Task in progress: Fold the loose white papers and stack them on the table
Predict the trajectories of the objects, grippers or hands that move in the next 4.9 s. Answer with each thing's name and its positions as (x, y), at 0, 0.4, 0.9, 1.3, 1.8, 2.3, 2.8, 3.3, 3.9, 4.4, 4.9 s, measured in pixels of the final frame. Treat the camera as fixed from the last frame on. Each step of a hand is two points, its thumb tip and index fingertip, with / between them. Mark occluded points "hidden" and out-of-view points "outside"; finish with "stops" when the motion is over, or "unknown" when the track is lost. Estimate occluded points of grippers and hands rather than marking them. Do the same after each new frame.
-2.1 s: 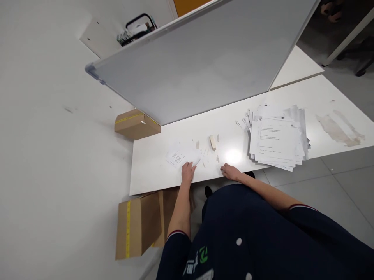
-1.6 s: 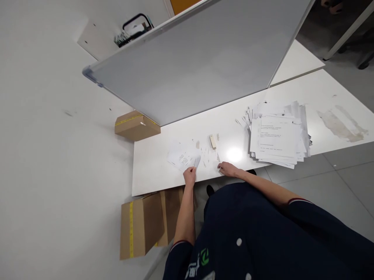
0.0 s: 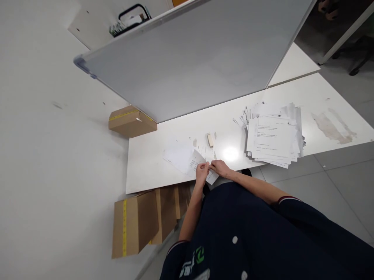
printed white paper sheet: (204, 166) (206, 166) (210, 164) (219, 165) (219, 166) (220, 165) (217, 166) hidden hidden hidden hidden
blank white paper sheet: (181, 156) (181, 156) (181, 156) (181, 156) (181, 156) (181, 158) (188, 158) (216, 167) (209, 154) (209, 154) (204, 158)
left hand: (208, 163)/(207, 165) (205, 168)/(207, 171) (213, 167)/(214, 166) (191, 175)/(189, 170) (191, 175)/(190, 171) (185, 169)/(185, 168) (194, 172)/(195, 168) (206, 183)/(210, 173) (200, 158)/(199, 155) (202, 157)/(202, 155) (193, 157)/(193, 153)
right hand: (209, 166)/(212, 168) (207, 169)/(209, 166) (216, 161)/(216, 166) (224, 159)/(226, 164) (224, 161)/(227, 165) (226, 160)/(227, 164) (222, 161)/(222, 164) (221, 164)/(220, 163) (218, 152)/(216, 149) (219, 152)/(217, 150) (220, 153)/(217, 154)

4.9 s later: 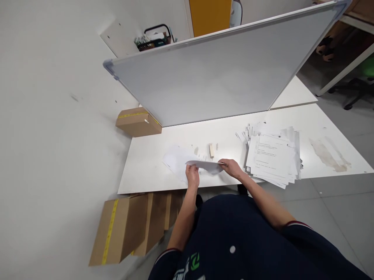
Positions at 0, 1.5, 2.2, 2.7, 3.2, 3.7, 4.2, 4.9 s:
blank white paper sheet: (206, 166) (223, 174) (225, 169) (225, 169) (249, 161) (261, 159) (275, 157) (275, 157)
blank white paper sheet: hidden (185, 164) (185, 164) (185, 164) (185, 164) (185, 164) (185, 167) (213, 174)
left hand: (194, 165)/(194, 161) (201, 173)/(202, 171) (207, 164)/(208, 160) (209, 164)/(210, 157) (195, 173)/(194, 166) (192, 179)/(190, 173) (188, 179)/(190, 177) (189, 181)/(186, 184)
right hand: (221, 164)/(218, 164) (229, 175)/(229, 176) (230, 172)/(230, 172) (229, 171)/(229, 171) (255, 167)/(254, 166) unknown

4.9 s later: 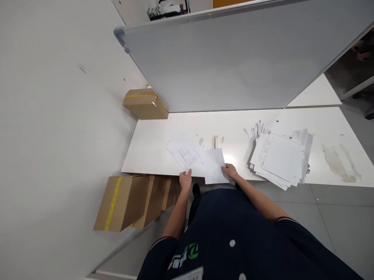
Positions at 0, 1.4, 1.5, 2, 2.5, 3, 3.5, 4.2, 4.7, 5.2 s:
white paper sheet with printed table: (187, 153) (212, 169) (211, 169) (213, 168) (216, 160) (214, 159) (214, 160) (215, 167) (223, 167) (227, 164)
left hand: (190, 170)/(186, 172) (206, 183)/(205, 181) (207, 185)/(206, 182) (204, 166)/(202, 161) (207, 162)/(207, 160) (205, 158)/(205, 160) (205, 162)/(205, 164) (207, 170)/(210, 165) (203, 159)/(203, 156) (209, 157)/(210, 153)
right hand: (223, 167)/(223, 170) (219, 170)/(219, 168) (219, 170)/(218, 168) (222, 168)/(219, 165) (223, 161)/(221, 160) (222, 161)/(220, 160) (223, 162)/(220, 162) (230, 166)/(227, 167) (229, 169)/(228, 169) (231, 167)/(231, 167)

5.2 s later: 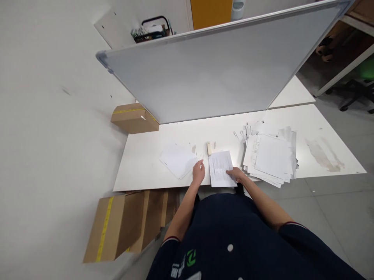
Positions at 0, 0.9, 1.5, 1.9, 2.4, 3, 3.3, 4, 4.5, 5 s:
white paper sheet with printed table: (222, 169) (233, 166) (269, 156) stops
blank white paper sheet: (179, 161) (179, 161) (179, 161) (179, 161) (205, 172) (202, 165) (203, 164) (207, 164) (212, 170) (221, 170)
left hand: (203, 165)/(203, 160) (199, 168)/(199, 161) (186, 171)/(185, 167) (183, 169)/(185, 170) (205, 185)/(207, 183) (199, 172)/(194, 164) (199, 172)/(194, 163) (199, 168)/(200, 167) (206, 173)/(206, 174) (209, 173)/(209, 170)
right hand: (226, 172)/(226, 171) (240, 170)/(241, 170) (265, 161)/(270, 157) (221, 170)/(221, 168) (212, 168)/(213, 170) (216, 167)/(216, 167) (219, 166)/(217, 166) (215, 165)/(213, 165) (221, 170)/(220, 170) (227, 172)/(226, 171)

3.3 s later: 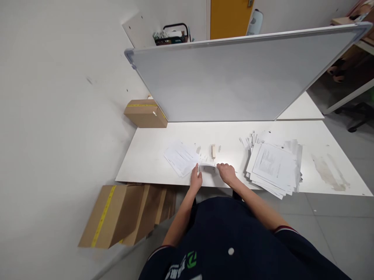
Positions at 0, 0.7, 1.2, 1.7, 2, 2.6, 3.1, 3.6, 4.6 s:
blank white paper sheet: (207, 165) (212, 165) (215, 172) (224, 174) (224, 173) (225, 172) (225, 172) (269, 166) (272, 164)
white paper sheet with printed lines: (182, 158) (182, 158) (182, 158) (182, 158) (182, 158) (182, 158) (182, 158) (182, 158) (198, 166)
left hand: (201, 172)/(198, 164) (202, 169)/(204, 168) (208, 174)/(208, 176) (211, 176)/(211, 173) (212, 172)/(211, 168) (212, 166)/(212, 157) (212, 167)/(213, 158) (190, 169)/(187, 163) (198, 181)/(200, 180)
right hand: (222, 169)/(220, 169) (218, 168)/(216, 167) (223, 174)/(222, 173) (229, 177)/(228, 176) (229, 176)/(229, 176) (230, 175)/(229, 174) (230, 175)/(229, 175) (278, 172)/(281, 171) (212, 162)/(210, 170)

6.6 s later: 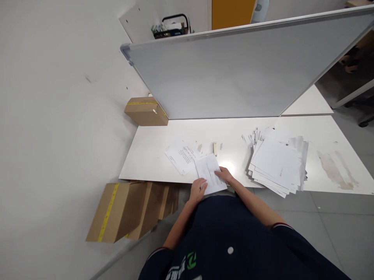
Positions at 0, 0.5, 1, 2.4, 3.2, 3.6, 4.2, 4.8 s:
white paper sheet with printed form: (210, 173) (204, 164) (210, 163) (209, 171) (225, 170) (226, 170) (230, 171) (279, 165)
left hand: (206, 184)/(206, 180) (197, 166)/(197, 163) (201, 166)/(202, 163) (200, 173)/(203, 171) (206, 168)/(205, 163) (212, 165)/(213, 155) (209, 165)/(209, 156) (188, 172)/(188, 168)
right hand: (215, 172)/(214, 171) (215, 165)/(213, 165) (216, 163)/(214, 162) (224, 170)/(221, 170) (230, 173)/(230, 173) (230, 172)/(230, 173) (237, 174)/(237, 174) (284, 170)/(292, 168)

